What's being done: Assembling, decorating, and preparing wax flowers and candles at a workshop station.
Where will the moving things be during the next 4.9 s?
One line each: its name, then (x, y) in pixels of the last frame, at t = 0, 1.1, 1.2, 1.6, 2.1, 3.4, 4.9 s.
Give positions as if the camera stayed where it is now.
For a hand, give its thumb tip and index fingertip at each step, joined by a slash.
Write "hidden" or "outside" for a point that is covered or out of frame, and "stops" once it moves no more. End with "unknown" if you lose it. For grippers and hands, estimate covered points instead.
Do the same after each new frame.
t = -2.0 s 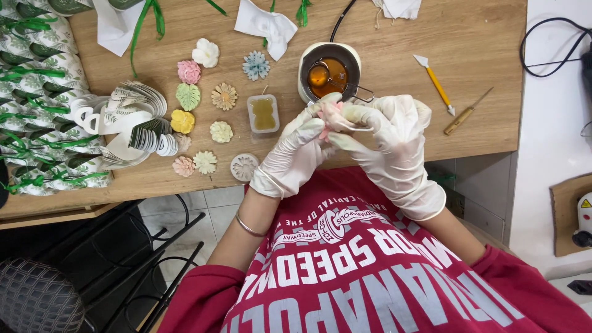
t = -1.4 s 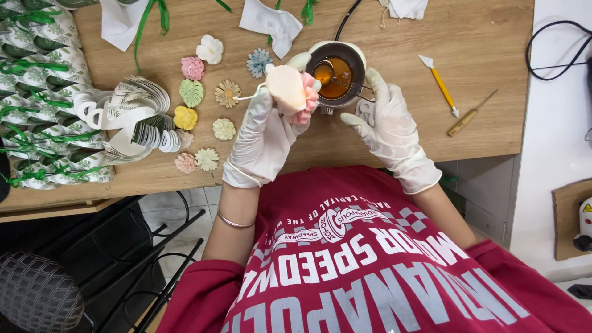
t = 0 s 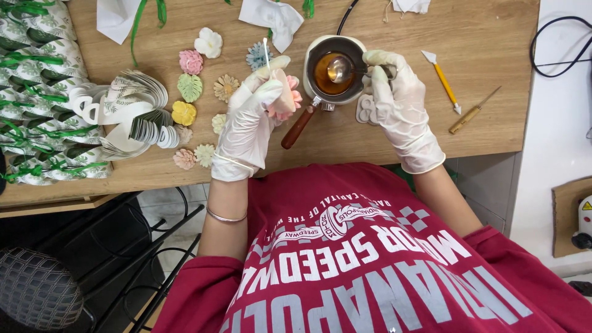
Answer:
pale pink figurine candle with pink flowers: (282, 95) (308, 80) (309, 80) (309, 74) (310, 76) (312, 71) (339, 56)
metal spoon with wire handle: (356, 72) (358, 74) (360, 73) (362, 83) (383, 67) (373, 103) (373, 103)
left hand: (275, 80)/(283, 60) (321, 76)/(311, 44) (322, 78)/(313, 45) (319, 76)/(309, 41) (319, 73)/(310, 41) (319, 65)/(312, 35) (346, 42)/(336, 20)
right hand: (375, 70)/(370, 57) (377, 81)/(372, 74) (373, 83)/(369, 73) (368, 97)/(363, 81) (399, 78)/(397, 67) (392, 92)/(405, 73) (350, 83)/(374, 45)

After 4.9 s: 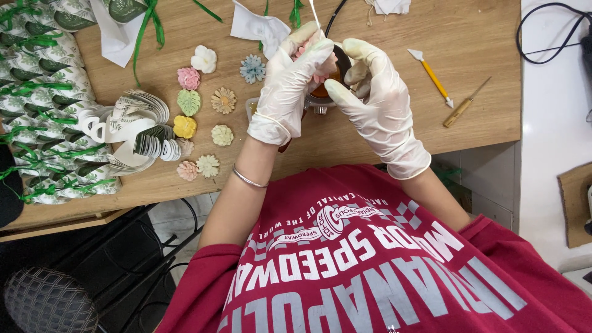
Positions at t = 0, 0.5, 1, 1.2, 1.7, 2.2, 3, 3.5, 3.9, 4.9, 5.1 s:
pale pink figurine candle with pink flowers: (319, 59) (343, 49) (346, 54) (348, 54) (361, 48) (343, 74) (336, 96) (322, 92) (335, 86) (328, 126) (323, 130)
left hand: (324, 45)/(316, 26) (282, 51)/(307, 24) (299, 63)/(323, 41) (308, 60)/(324, 47) (320, 81)/(335, 54) (318, 81)/(333, 68) (328, 113)/(337, 69) (316, 109)/(313, 63) (331, 107)/(317, 66) (290, 173)/(286, 128) (295, 177)/(257, 111)
right hand: (330, 83)/(350, 46) (364, 37)/(366, 39) (368, 41)/(370, 41) (372, 43)/(375, 44) (383, 23)/(379, 40) (354, 58)/(356, 60) (405, 64)/(379, 48) (391, 92)/(354, 76) (345, 115)/(347, 74) (341, 143)/(326, 121) (336, 147)/(320, 128)

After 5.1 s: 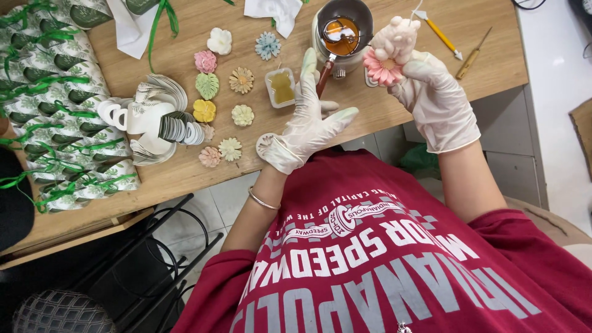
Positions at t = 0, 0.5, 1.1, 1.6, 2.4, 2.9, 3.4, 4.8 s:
pale pink figurine candle with pink flowers: (390, 51) (391, 51) outside outside outside (424, 19) (416, 25) hidden
metal spoon with wire handle: (350, 36) (350, 36) (350, 36) (350, 36) (350, 36) (350, 36) (350, 36) (367, 13)
small metal wax pot with wooden handle: (343, 28) (343, 28) (343, 28) (334, 49) (363, 18) stops
left hand: (356, 115)/(311, 53) (350, 58)/outside (451, 33)/outside outside (411, 19)/outside (339, 101)/(332, 86) (334, 108)/(328, 95) (291, 126)/(276, 115)
right hand: (407, 64)/(384, 53) (407, 64)/(385, 54) (483, 1)/outside outside outside (436, 12)/(425, 9) (429, 17)/(422, 11) outside

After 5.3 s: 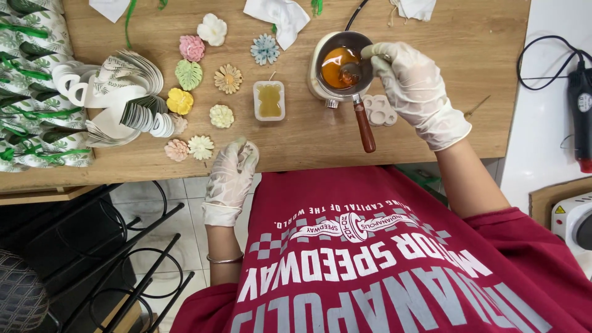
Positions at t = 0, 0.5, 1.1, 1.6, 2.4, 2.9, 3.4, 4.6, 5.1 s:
metal spoon with wire handle: (363, 68) (377, 67) stops
yellow-handled craft knife: hidden hidden (470, 87) (341, 140) (316, 114) (307, 100) (307, 92) stops
left hand: (254, 155)/(242, 140) (265, 154)/(256, 139) (290, 154)/(281, 132) (266, 151)/(262, 128) (245, 154)/(242, 137) (273, 144)/(251, 92) (281, 142)/(258, 92) (275, 125)/(263, 93) (295, 58)/(297, 50)
right hand: (378, 57)/(369, 48) (428, 68)/(434, 53) (459, 94)/(465, 96) (342, 150)/(343, 136) (314, 116)/(315, 108) (308, 104)/(307, 97) (312, 103)/(307, 94) (303, 104)/(301, 94) (304, 98)/(302, 88)

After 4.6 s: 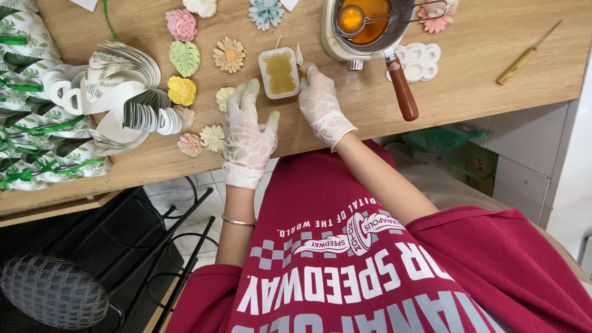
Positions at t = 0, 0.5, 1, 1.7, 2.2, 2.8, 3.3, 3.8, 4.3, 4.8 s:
yellow-handled craft knife: (303, 70) (305, 65) (305, 61) (386, 45) (411, 44) (407, 52) (402, 42) (395, 44) (372, 125) (365, 96)
left hand: (273, 116)/(254, 82) (288, 22)/(290, 11) (290, 42)/(285, 29) (374, 15)/(370, 8) (399, 30)/(400, 8) (398, 12)/(394, 11) (383, 13)/(386, 1) (368, 33)/outside (346, 38)/outside (271, 148)/(267, 132)
right hand: (305, 80)/(301, 66) (305, 71)/(302, 59) (305, 66)/(304, 53) (387, 62)/(385, 34) (413, 56)/(403, 35) (411, 63)/(401, 44) (404, 56)/(396, 33) (400, 59)/(395, 33) (382, 127)/(378, 121) (368, 106)/(361, 86)

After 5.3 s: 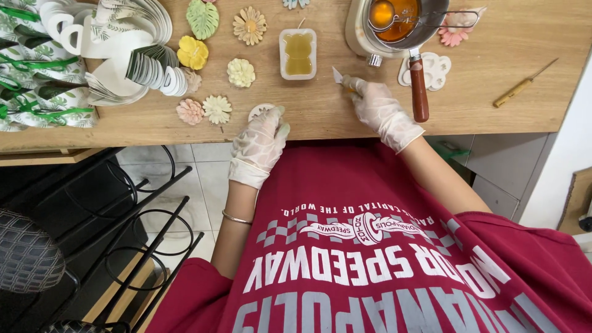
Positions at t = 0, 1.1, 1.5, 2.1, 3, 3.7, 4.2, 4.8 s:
metal spoon with wire handle: (414, 19) (414, 19) (414, 19) (414, 19) (414, 19) (409, 2) outside (416, 19)
yellow-handled craft knife: (352, 85) (320, 109) (397, 75) (458, 13) (545, 22) hidden hidden hidden
left hand: (286, 125)/(281, 109) (320, 133)/(297, 99) (376, 84)/(376, 29) (432, 26)/(443, 7) (343, 58)/(330, 22) (284, 142)/(242, 102) (283, 144)/(241, 103) (284, 143)/(235, 99)
right hand: (354, 94)/(345, 79) (320, 116)/(314, 101) (394, 95)/(397, 60) (451, 45)/(456, 3) (541, 32)/(538, 35) outside outside (450, 6)/outside

